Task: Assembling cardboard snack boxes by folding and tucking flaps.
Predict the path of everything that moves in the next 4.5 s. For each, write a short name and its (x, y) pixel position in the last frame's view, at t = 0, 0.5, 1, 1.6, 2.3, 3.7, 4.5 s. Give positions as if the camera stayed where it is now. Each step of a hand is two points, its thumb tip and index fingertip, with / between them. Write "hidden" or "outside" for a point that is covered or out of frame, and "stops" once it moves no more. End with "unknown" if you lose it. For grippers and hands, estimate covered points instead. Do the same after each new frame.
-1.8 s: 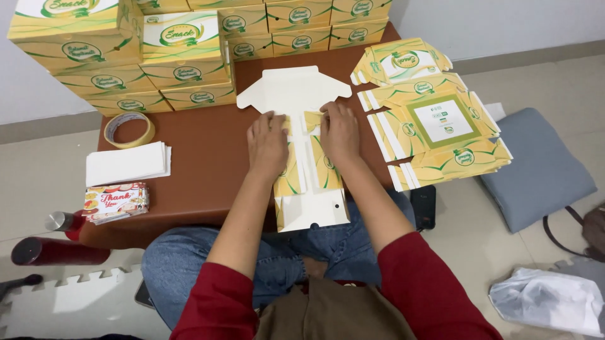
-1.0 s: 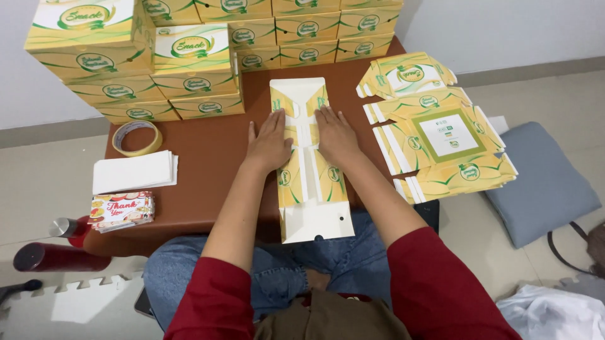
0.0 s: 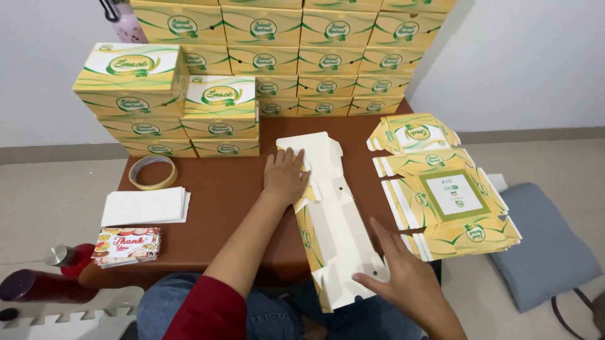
yellow cardboard snack box: (329, 219) (312, 221) (297, 207) (296, 210) (290, 209) (315, 195) (306, 198)
left hand: (307, 171)/(298, 149) (266, 228)/(241, 210) (276, 235)/(260, 207) (334, 231)/(332, 231) (335, 233)/(334, 236) (308, 279)/(294, 236) (275, 260)/(272, 261)
right hand: (354, 277)/(375, 220) (396, 208)/(390, 189) (391, 175)/(383, 163) (379, 226)/(372, 226) (368, 228)/(356, 230) (298, 256)/(289, 246) (311, 236)/(311, 234)

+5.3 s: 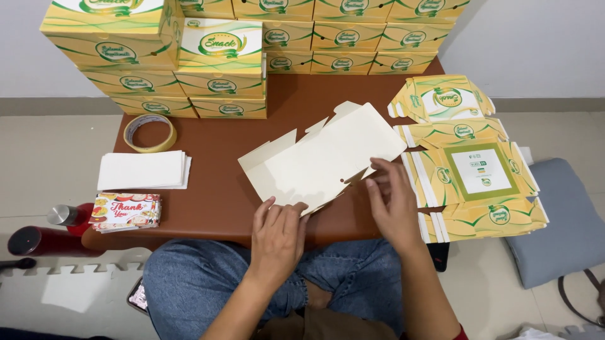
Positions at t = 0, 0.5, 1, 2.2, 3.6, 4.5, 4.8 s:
yellow cardboard snack box: (320, 162) (320, 160) (320, 152) (312, 171) (310, 158) (323, 139) (323, 139)
white paper napkin: (142, 170) (142, 170) (142, 170) (142, 170) (142, 170) (117, 163) (109, 164)
left hand: (302, 213)/(303, 203) (303, 211)/(302, 205) (308, 213)/(308, 208) (284, 210)/(291, 209) (313, 232)/(303, 197) (146, 177)/(150, 167) (145, 177)/(150, 168)
right hand: (368, 182)/(372, 160) (350, 203)/(342, 195) (328, 213)/(313, 202) (330, 233)/(327, 224) (348, 221)/(360, 183) (174, 173)/(160, 173) (173, 172)/(161, 172)

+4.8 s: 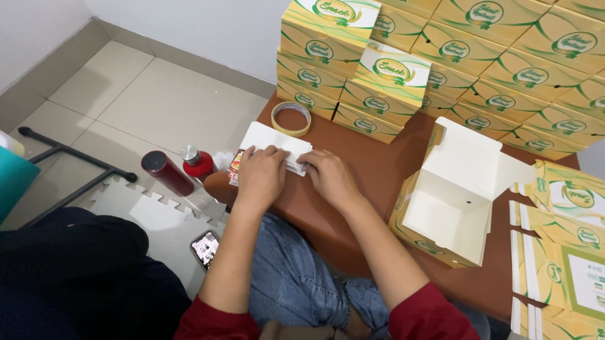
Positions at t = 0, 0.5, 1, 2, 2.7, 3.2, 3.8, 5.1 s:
yellow cardboard snack box: (454, 196) (454, 196) (454, 196) (454, 196) (453, 224) (448, 227) (448, 229) (444, 226)
white paper napkin: (279, 144) (333, 166) (484, 234) (504, 251) (504, 251) (504, 251) (504, 251) hidden
left hand: (284, 163)/(288, 156) (318, 188)/(322, 182) (401, 203)/(408, 201) (449, 144)/(461, 107) (418, 194)/(431, 175) (417, 213)/(418, 169) (412, 218)/(423, 187) (412, 238)/(423, 226)
right hand: (309, 169)/(299, 164) (336, 195)/(328, 192) (469, 256)/(463, 247) (531, 175)/(578, 159) (527, 248)/(549, 227) (502, 254)/(521, 226) (509, 253)/(515, 228) (485, 281)/(492, 271)

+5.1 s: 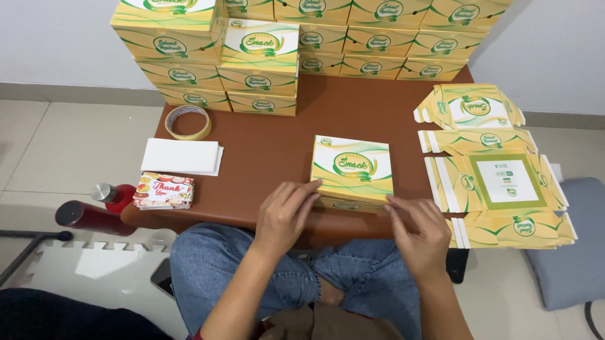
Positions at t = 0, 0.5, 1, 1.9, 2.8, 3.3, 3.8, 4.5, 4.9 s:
yellow cardboard snack box: (352, 172) (353, 173) (345, 157) (267, 27) (253, 33) stops
left hand: (314, 196)/(317, 181) (316, 200)/(321, 187) (300, 191)/(311, 169) (264, 104)/(237, 50) (351, 195)/(352, 164) (360, 200)/(360, 169) (369, 193)/(375, 172) (454, 227)/(467, 216) (453, 225)/(464, 218)
right hand: (389, 209)/(391, 198) (390, 211)/(390, 199) (375, 206)/(381, 189) (292, 91)/(294, 44) (361, 193)/(373, 164) (374, 188)/(383, 167) (386, 230)/(386, 216) (501, 236)/(502, 219) (495, 239)/(500, 214)

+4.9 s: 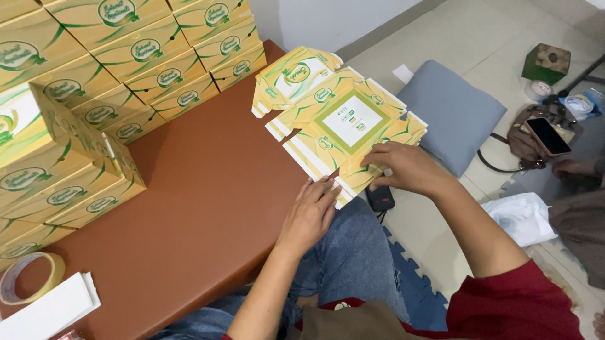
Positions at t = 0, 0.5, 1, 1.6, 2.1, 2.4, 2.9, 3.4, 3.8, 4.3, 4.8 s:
flat yellow snack box blank: (348, 116) (352, 116) (360, 67) (408, 68) (257, 217) (249, 221) (228, 214) (228, 203) (222, 205) (235, 210) (241, 212)
left hand: (335, 202)/(341, 188) (333, 203)/(337, 178) (334, 204)/(340, 189) (333, 210)/(326, 182) (235, 287)/(228, 263) outside/(239, 310) (213, 322)/(212, 305) (209, 278)/(194, 252) (208, 280)/(196, 262) (220, 307)/(208, 266) (178, 265)/(153, 251)
right hand: (373, 189)/(366, 166) (367, 173)/(363, 165) (433, 109)/(422, 100) (479, 98)/(480, 97) (328, 230)/(353, 182) (320, 246)/(313, 236) (308, 262)/(309, 224) (213, 313)/(205, 266) (270, 265)/(272, 217) (316, 245)/(280, 229) (292, 206)/(309, 167)

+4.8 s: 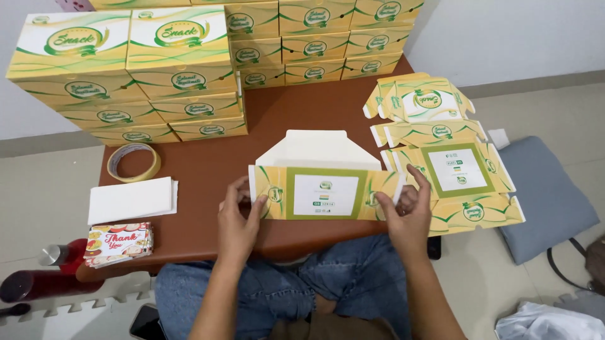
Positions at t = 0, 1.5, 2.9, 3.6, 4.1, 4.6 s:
flat yellow snack box blank: (323, 181) (311, 185) (303, 197) (322, 189) (283, 201) (287, 203)
left hand: (265, 199)/(249, 179) (257, 201)/(253, 186) (301, 192)/(282, 169) (298, 218)/(286, 214) (263, 236)/(247, 205) (265, 238)/(251, 209)
right hand: (380, 195)/(412, 168) (350, 203)/(357, 179) (342, 220)/(349, 197) (391, 183)/(391, 165) (283, 251)/(280, 210) (283, 165)/(291, 134)

